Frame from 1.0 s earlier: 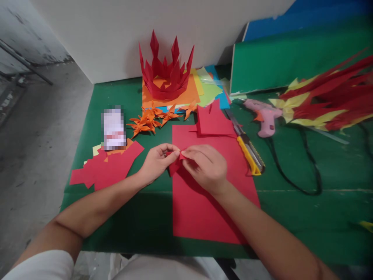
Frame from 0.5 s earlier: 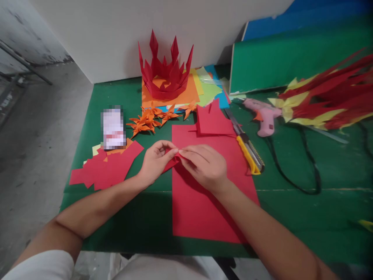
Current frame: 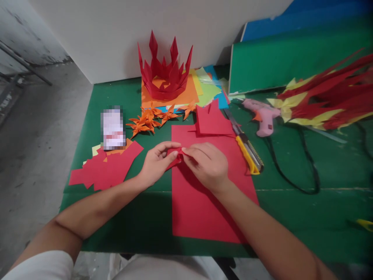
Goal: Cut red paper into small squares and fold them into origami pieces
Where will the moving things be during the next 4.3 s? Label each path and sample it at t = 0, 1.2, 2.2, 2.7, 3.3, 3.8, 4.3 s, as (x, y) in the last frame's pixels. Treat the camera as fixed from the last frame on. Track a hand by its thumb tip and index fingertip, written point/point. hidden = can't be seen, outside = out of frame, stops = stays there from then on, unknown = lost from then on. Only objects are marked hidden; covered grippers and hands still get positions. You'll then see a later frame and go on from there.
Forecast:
right hand: (186, 152)/(182, 153) (185, 154)/(180, 152) (184, 155)/(177, 151) (184, 156)/(175, 152) (184, 157)/(175, 155) (189, 151)/(181, 150) (184, 151)/(188, 156)

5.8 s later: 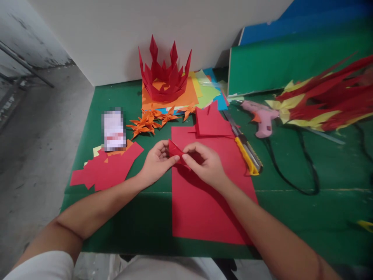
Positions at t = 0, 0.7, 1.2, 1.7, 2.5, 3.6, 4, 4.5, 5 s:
small folded red paper: (177, 153) (177, 156) (177, 156) (177, 155) (180, 158) (182, 160) (181, 160) (179, 155) (178, 159)
left hand: (183, 157)/(173, 148) (180, 150)/(178, 151) (180, 149)/(177, 152) (178, 148)/(175, 155) (185, 155)/(180, 158) (185, 156)/(176, 160) (187, 158)/(180, 160) (187, 161)/(182, 159) (183, 153)/(177, 158)

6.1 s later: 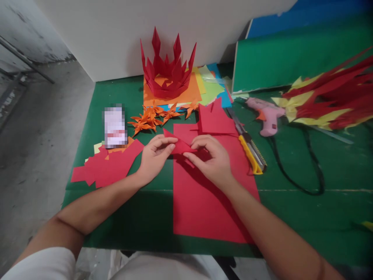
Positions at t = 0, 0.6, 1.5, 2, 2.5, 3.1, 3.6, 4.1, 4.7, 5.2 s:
small folded red paper: (180, 146) (177, 146) (178, 147) (178, 147) (178, 148) (179, 149) (179, 150) (180, 151) (181, 155) (182, 153)
left hand: (175, 144)/(177, 142) (177, 148)/(178, 143) (178, 154)/(182, 145) (177, 152)/(183, 144) (178, 152)/(183, 145) (179, 153)/(183, 146) (182, 154)/(184, 149) (185, 154)/(186, 151) stops
right hand: (185, 151)/(193, 152) (184, 154)/(182, 154) (184, 153)/(182, 155) (184, 152)/(181, 154) (184, 152)/(182, 154) (183, 151)/(188, 154) (183, 151)/(188, 155) (184, 151)/(190, 156) (184, 152)/(191, 157) (181, 157)/(189, 150)

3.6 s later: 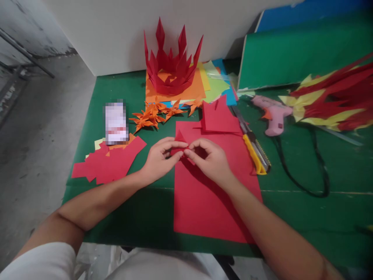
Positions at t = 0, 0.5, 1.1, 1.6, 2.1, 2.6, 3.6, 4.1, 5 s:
left hand: (184, 152)/(187, 147) (188, 152)/(189, 149) (187, 151)/(189, 149) (188, 151)/(187, 148) (186, 151)/(185, 148) (189, 154)/(180, 138) (184, 148)/(171, 137) (183, 147)/(174, 142) (185, 146)/(182, 140)
right hand: (186, 149)/(190, 154) (186, 149)/(192, 155) (187, 150)/(194, 156) (183, 155)/(192, 148) (185, 153)/(193, 147) (187, 148)/(193, 154) (186, 151)/(190, 153) (187, 150)/(185, 145) (195, 148)/(190, 142)

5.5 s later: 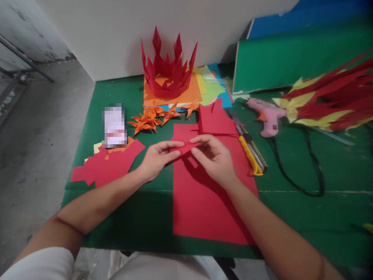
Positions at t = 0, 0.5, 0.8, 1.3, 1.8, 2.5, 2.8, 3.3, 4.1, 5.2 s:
small folded red paper: (185, 149) (182, 151) (183, 152) (182, 155) (178, 156) (178, 154) (177, 153) (175, 149) (178, 149) (181, 156)
left hand: (183, 152)/(181, 145) (183, 152)/(172, 139) (185, 152)/(178, 147) (183, 150)/(180, 148) (185, 154)/(183, 148) (186, 158)/(184, 147) (186, 156)/(183, 146) (183, 153)/(180, 142) (182, 150)/(176, 138) (185, 154)/(176, 148)
right hand: (192, 147)/(191, 142) (192, 153)/(188, 149) (191, 153)/(187, 152) (190, 152)/(184, 151) (187, 151)/(184, 153) (187, 152)/(183, 151) (188, 153)/(181, 149) (188, 154)/(176, 147) (191, 150)/(183, 144) (188, 149)/(188, 155)

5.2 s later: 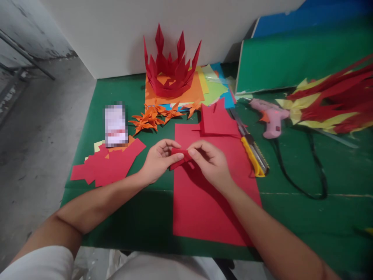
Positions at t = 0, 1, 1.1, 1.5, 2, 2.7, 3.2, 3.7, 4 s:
small folded red paper: (182, 156) (181, 156) (181, 154) (179, 150) (179, 148) (180, 149) (180, 149) stops
left hand: (187, 154)/(178, 148) (181, 150)/(182, 156) (179, 148)/(183, 148) (177, 144)/(176, 138) (177, 145)/(176, 142) (182, 150)/(180, 142) (182, 152)/(182, 143) (183, 152)/(183, 144) (184, 153)/(185, 145)
right hand: (189, 149)/(190, 155) (190, 148)/(187, 151) (192, 147)/(190, 146) (178, 161)/(188, 156) (184, 154)/(188, 156) (183, 156)/(184, 157) (185, 153)/(184, 156) stops

